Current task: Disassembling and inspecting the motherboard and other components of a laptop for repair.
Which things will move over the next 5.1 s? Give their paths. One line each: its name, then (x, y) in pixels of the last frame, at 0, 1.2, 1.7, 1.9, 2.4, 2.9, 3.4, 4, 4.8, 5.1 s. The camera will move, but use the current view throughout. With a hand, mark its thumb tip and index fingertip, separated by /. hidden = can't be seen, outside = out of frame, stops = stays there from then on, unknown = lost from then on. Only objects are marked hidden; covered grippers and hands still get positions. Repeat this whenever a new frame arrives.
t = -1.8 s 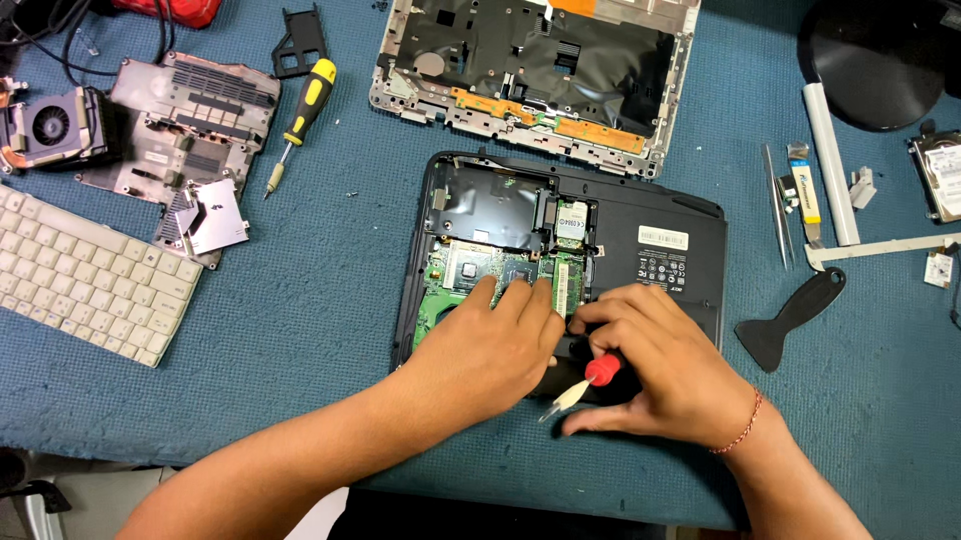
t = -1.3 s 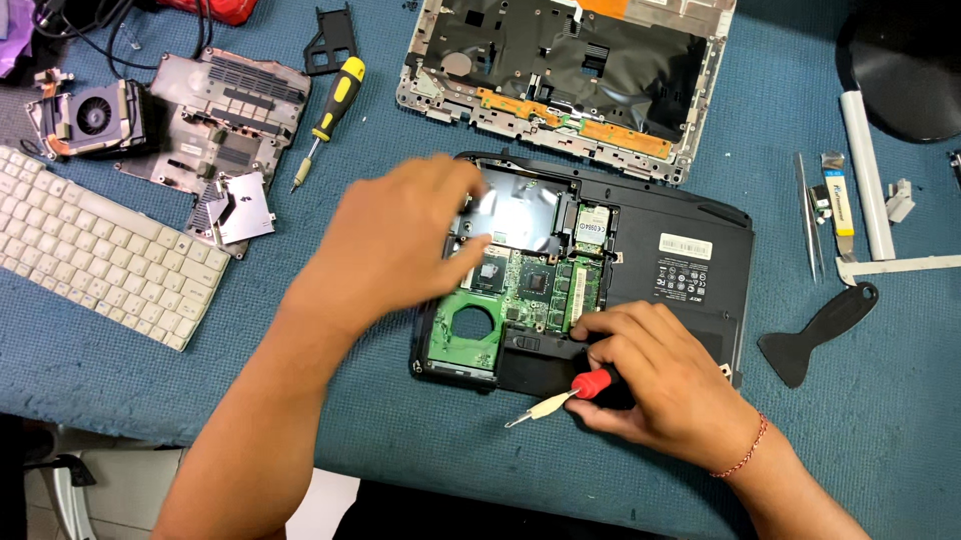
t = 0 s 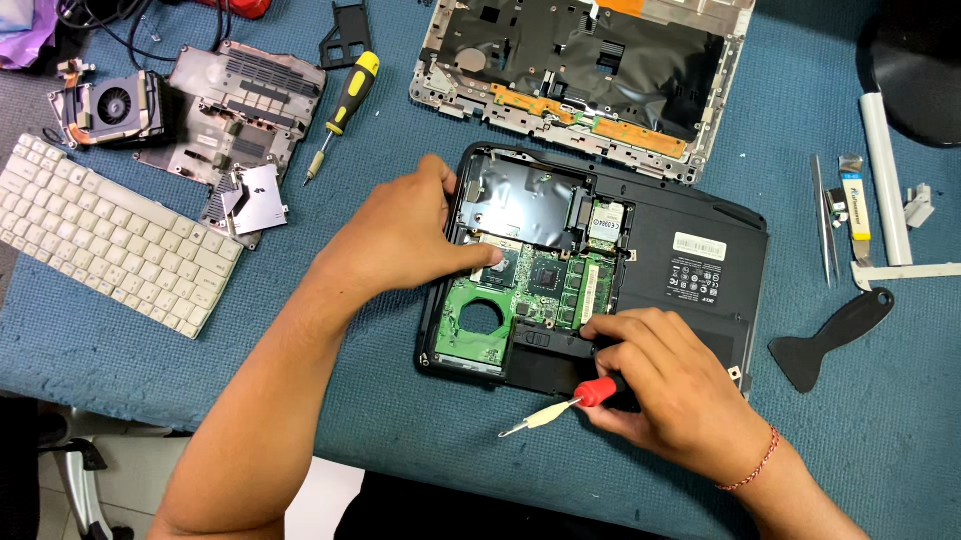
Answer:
black laptop bottom case: (595, 276) (597, 274) (598, 275) (599, 271) (600, 272) (615, 291) (629, 288) (774, 184) (707, 130) (683, 152)
green laptop motherboard: (547, 285) (548, 280) (551, 281) (550, 277) (552, 278) (561, 287) (573, 281) (729, 207) (671, 151) (654, 174)
red and black screwdriver: (590, 395) (576, 397) (579, 397) (581, 393) (594, 389) (640, 406) (664, 465) outside outside outside
left hand: (499, 262)/(453, 199) (500, 262)/(453, 195) (500, 263)/(452, 195) (493, 245)/(456, 195) (453, 204)/(462, 188) (419, 209)/(458, 173) (450, 268)/(490, 235) (518, 198)/(504, 170) (492, 164)/(498, 131) (471, 155)/(492, 132)
right hand: (577, 398)/(603, 368) (578, 396)/(601, 374) (576, 393)/(597, 379) (582, 393)/(594, 378) (574, 397)/(607, 381) (584, 423)/(645, 390) (625, 423)/(682, 416) (949, 301)/outside (878, 205)/(933, 228) (886, 218)/(940, 235)

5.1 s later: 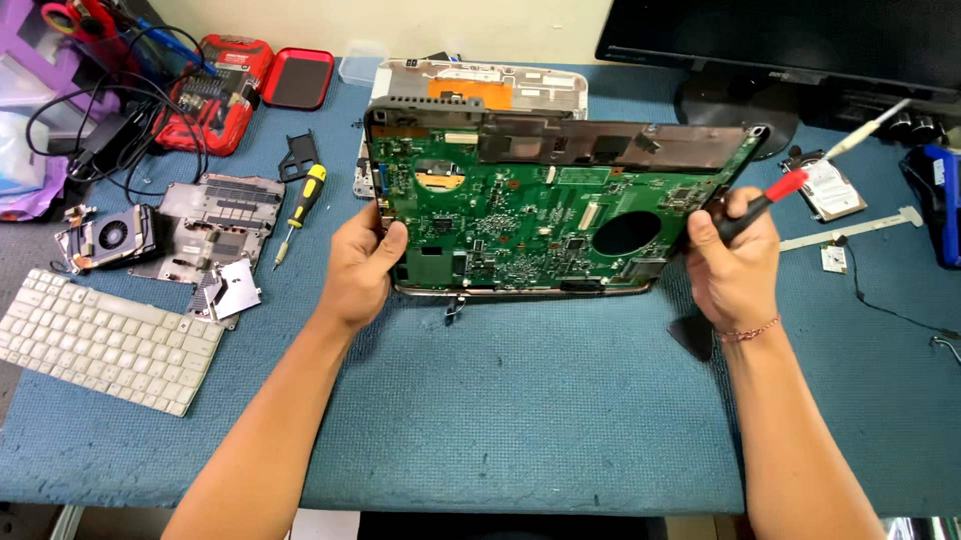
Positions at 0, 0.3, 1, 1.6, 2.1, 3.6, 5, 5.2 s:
black laptop bottom case: (556, 195) (525, 211) (512, 236) (592, 185) (637, 150) (669, 135) (535, 212) (536, 214)
green laptop motherboard: (541, 214) (522, 234) (511, 257) (586, 200) (628, 166) (659, 150) (534, 232) (535, 234)
red and black screwdriver: (785, 186) (740, 189) (712, 201) (775, 202) (812, 202) (846, 206) (727, 204) (723, 204)
left hand: (398, 222)/(412, 204) (346, 213)/(382, 214) (360, 215)/(434, 216) (253, 195)/(353, 141) (235, 196)/(338, 135) (353, 226)/(430, 206) (526, 228)/(470, 159) (531, 220)/(468, 152)
right hand: (696, 212)/(732, 217) (684, 211)/(700, 218) (679, 217)/(684, 228) (726, 204)/(745, 227) (772, 195)/(784, 213) (808, 188)/(815, 214) (686, 214)/(688, 225) (685, 213)/(686, 225)

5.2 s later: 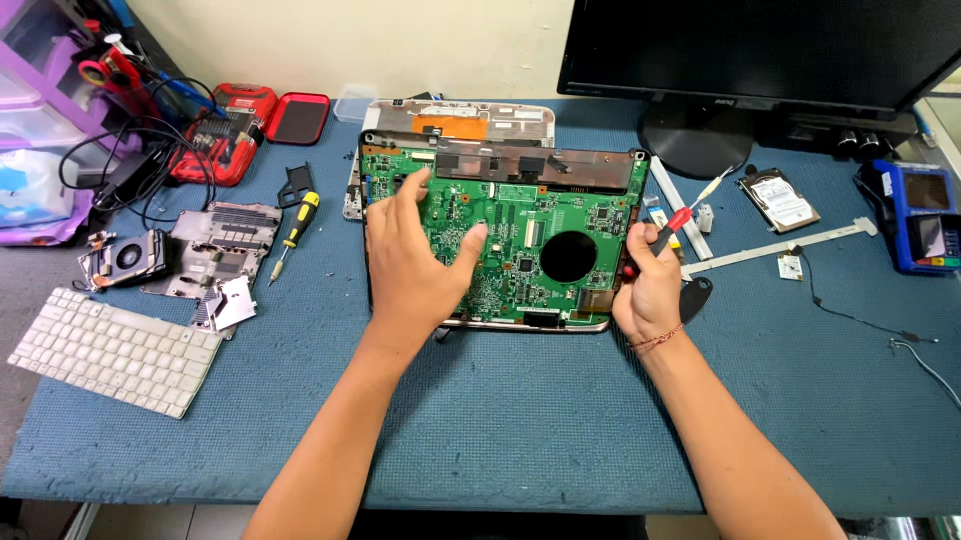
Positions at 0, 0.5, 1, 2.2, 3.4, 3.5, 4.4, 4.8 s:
black laptop bottom case: (500, 229) (494, 234) (492, 235) (491, 241) (490, 251) (489, 250) (458, 248) (454, 249)
green laptop motherboard: (500, 247) (493, 251) (495, 254) (499, 261) (482, 264) (481, 263) (450, 262) (442, 258)
red and black screwdriver: (679, 219) (682, 210) (688, 203) (722, 237) (738, 218) (735, 210) (657, 219) (637, 227)
left hand: (482, 230)/(427, 173) (471, 231)/(428, 196) (486, 233)/(458, 195) (490, 227)/(456, 191) (609, 287)/(604, 220) (608, 280)/(602, 224) (593, 274)/(573, 234) (581, 250)/(559, 231)
right hand: (645, 229)/(647, 239) (634, 219)/(642, 227) (634, 221)/(649, 227) (620, 241)/(669, 252) (626, 236)/(685, 240) (623, 233)/(682, 232) (594, 257)/(623, 256) (584, 264)/(604, 265)

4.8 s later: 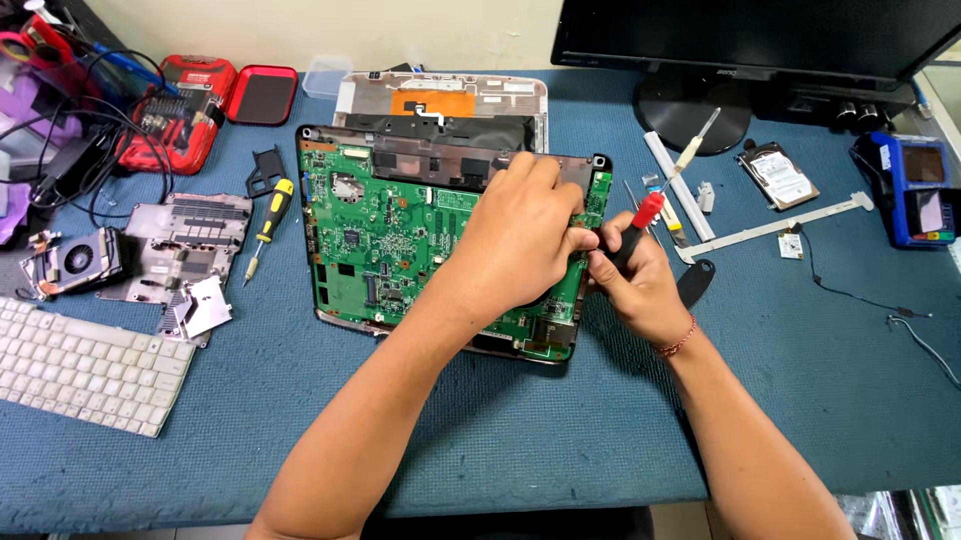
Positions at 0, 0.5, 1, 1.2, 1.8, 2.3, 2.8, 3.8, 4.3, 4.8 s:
black laptop bottom case: (451, 240) (444, 239) (459, 242) (460, 243) (463, 241) (457, 231) (457, 226) (449, 221) (432, 177) (472, 182)
green laptop motherboard: (438, 251) (438, 251) (453, 243) (461, 247) (464, 247) (458, 239) (458, 233) (451, 220) (437, 187) (476, 189)
red and black screwdriver: (647, 212) (623, 212) (627, 194) (630, 195) (624, 195) (618, 201) (614, 204) (623, 204) (599, 230) (595, 243)
left hand: (591, 238)/(566, 218) (581, 218)/(558, 206) (586, 199)/(560, 192) (571, 183)/(560, 192) (582, 176)/(552, 194) (581, 179)/(555, 185) (579, 176)/(557, 181) (569, 144)/(535, 167) (535, 75)/(514, 98) (574, 66)/(548, 90)
right hand: (591, 252)/(611, 252) (572, 263)/(588, 251) (579, 240)/(592, 226) (579, 241)/(594, 224) (579, 238)/(595, 225) (580, 235)/(592, 229) (576, 238)/(587, 231) (576, 245)/(592, 238) (521, 271)/(566, 264) (513, 270)/(543, 238)

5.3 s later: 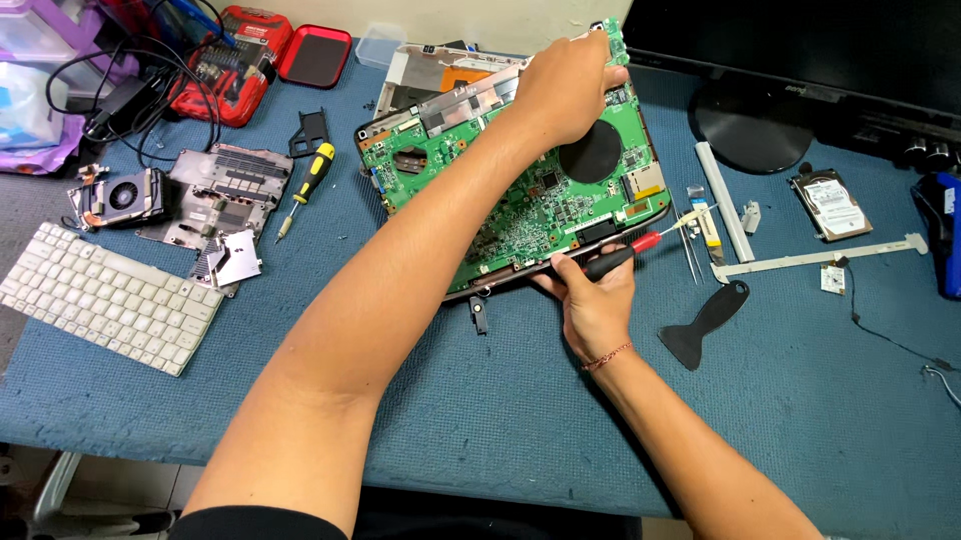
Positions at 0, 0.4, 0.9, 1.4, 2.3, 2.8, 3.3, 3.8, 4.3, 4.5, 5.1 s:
black laptop bottom case: (514, 171) (508, 179) (520, 195) (528, 206) (513, 211) (472, 206) (479, 213) (457, 209) (477, 212) (484, 230) (484, 230)
green laptop motherboard: (518, 183) (519, 180) (527, 196) (534, 206) (545, 221) (574, 222) (570, 226) (586, 218) (551, 223) (546, 230) (527, 225)
red and black screwdriver: (644, 243) (635, 242) (730, 178) (732, 182) (726, 181) (756, 185) (762, 185) (771, 185) (747, 192) (741, 195) (728, 187)
left hand: (621, 71)/(595, 78) (610, 67)/(590, 67) (646, 113)/(612, 107) (626, 135)/(600, 80) (397, 179)/(394, 162) (371, 174)/(399, 167) (372, 176)/(397, 163) (349, 170)/(365, 140) (414, 197)/(393, 137) (413, 206)/(438, 193) (425, 207)/(433, 199)
right hand: (556, 256)/(594, 250) (560, 260)/(591, 259) (665, 196)/(685, 204) (648, 208)/(686, 210) (669, 211)/(693, 210) (694, 211)/(721, 214) (698, 212)/(727, 215) (714, 210)/(737, 215) (690, 212)/(712, 217) (681, 216)/(706, 222) (668, 217)/(693, 215)

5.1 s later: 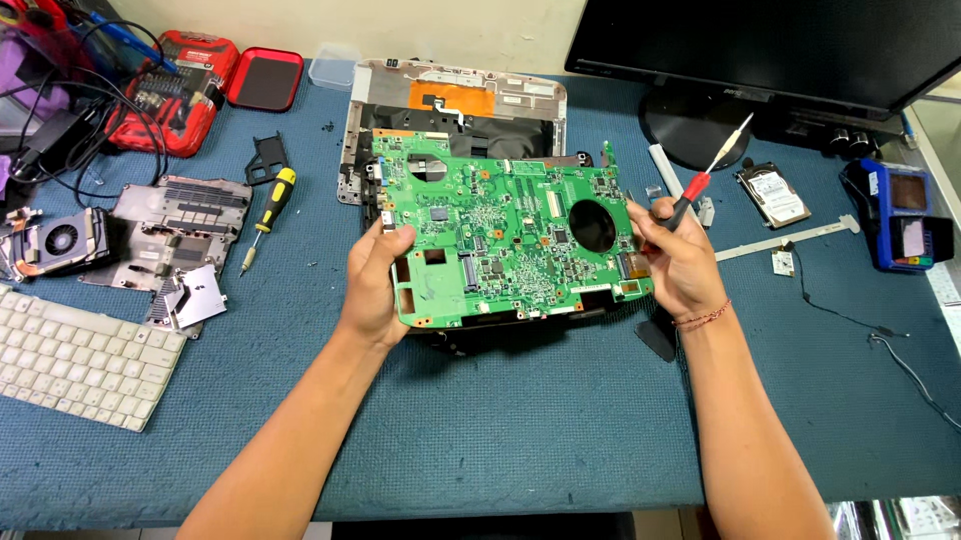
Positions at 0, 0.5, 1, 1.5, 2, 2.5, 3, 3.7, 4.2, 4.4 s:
green laptop motherboard: (510, 237) (499, 232) (487, 221) (478, 222) (480, 226) (509, 205) (590, 168) (577, 166) (506, 229) (509, 234)
red and black screwdriver: (695, 187) (710, 183) (712, 182) (685, 190) (660, 201) (613, 266) (675, 287) (683, 295) (600, 307) (702, 192)
left hand: (410, 228)/(416, 219) (401, 229)/(404, 218) (375, 233)/(395, 226) (379, 244)/(391, 227) (389, 242)/(392, 223) (476, 187)/(458, 154) (599, 172)/(573, 97) (440, 194)/(491, 143) (425, 248)/(435, 208) (416, 262)/(417, 220)
right hand: (642, 220)/(665, 216) (663, 216)/(677, 216) (653, 233)/(678, 216) (614, 238)/(650, 223) (583, 261)/(630, 241) (577, 286)/(603, 280) (601, 245)/(628, 275) (604, 247)/(634, 277) (536, 341)/(590, 304) (657, 225)/(675, 235)

